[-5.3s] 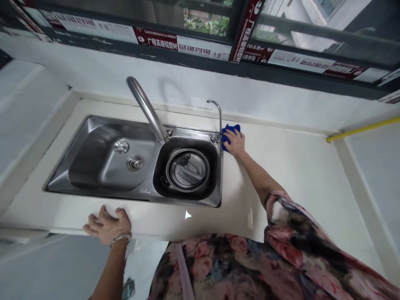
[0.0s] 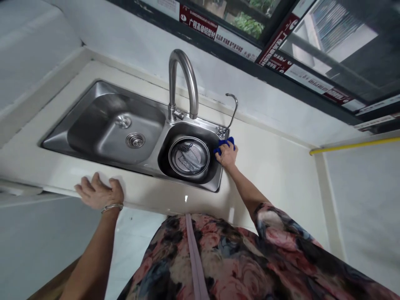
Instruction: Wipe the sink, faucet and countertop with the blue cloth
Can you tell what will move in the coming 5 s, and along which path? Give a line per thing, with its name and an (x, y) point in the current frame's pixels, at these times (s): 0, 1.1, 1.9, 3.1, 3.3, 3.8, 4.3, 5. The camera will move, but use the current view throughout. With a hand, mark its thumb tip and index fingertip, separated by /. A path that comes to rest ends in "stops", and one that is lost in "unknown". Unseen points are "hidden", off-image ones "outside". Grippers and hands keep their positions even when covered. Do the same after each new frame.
blue cloth: (225, 148) (282, 185) (228, 139) (224, 148) (226, 137) (219, 167) (219, 175) (226, 139)
right hand: (216, 152)/(217, 149) (277, 181)/(280, 180) (219, 145)/(222, 138) (218, 152)/(218, 149) (219, 142)/(220, 138) (212, 172)/(212, 169) (214, 180)/(213, 174) (221, 141)/(223, 138)

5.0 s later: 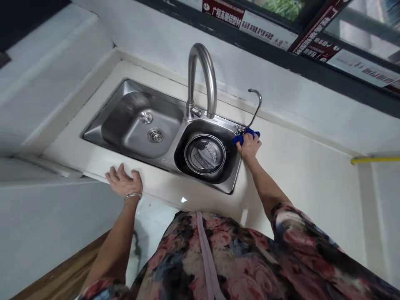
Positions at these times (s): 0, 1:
blue cloth: (246, 137) (233, 188)
right hand: (239, 140)/(242, 137) (230, 192)/(230, 185)

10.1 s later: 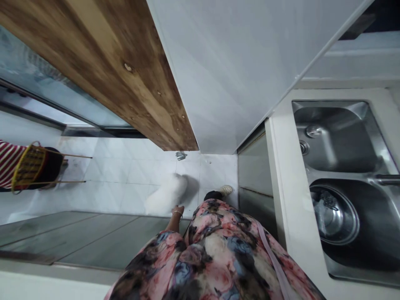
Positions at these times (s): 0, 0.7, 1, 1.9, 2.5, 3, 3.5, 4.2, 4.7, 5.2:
blue cloth: hidden hidden outside (303, 189) (310, 220) outside outside outside outside outside

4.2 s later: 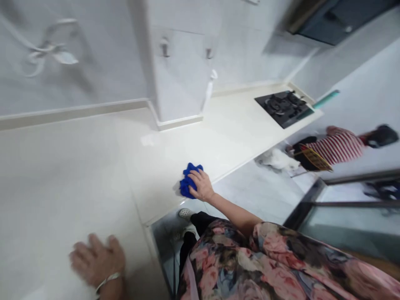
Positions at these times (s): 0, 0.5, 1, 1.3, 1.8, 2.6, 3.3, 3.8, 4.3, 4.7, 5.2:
blue cloth: (191, 181) (203, 168) (228, 142) (232, 141) (224, 145) (208, 144) (229, 142) (212, 125) (228, 127) (240, 128) (241, 125)
right hand: (187, 189)/(186, 177) (198, 177)/(197, 166) (220, 145)/(223, 137) (294, 169)/(282, 162) (310, 198)/(303, 192) (309, 203)/(304, 198) (312, 198)/(306, 195) (303, 199)/(298, 196) (288, 202)/(283, 199) (314, 196)/(309, 193) (308, 199)/(306, 196)

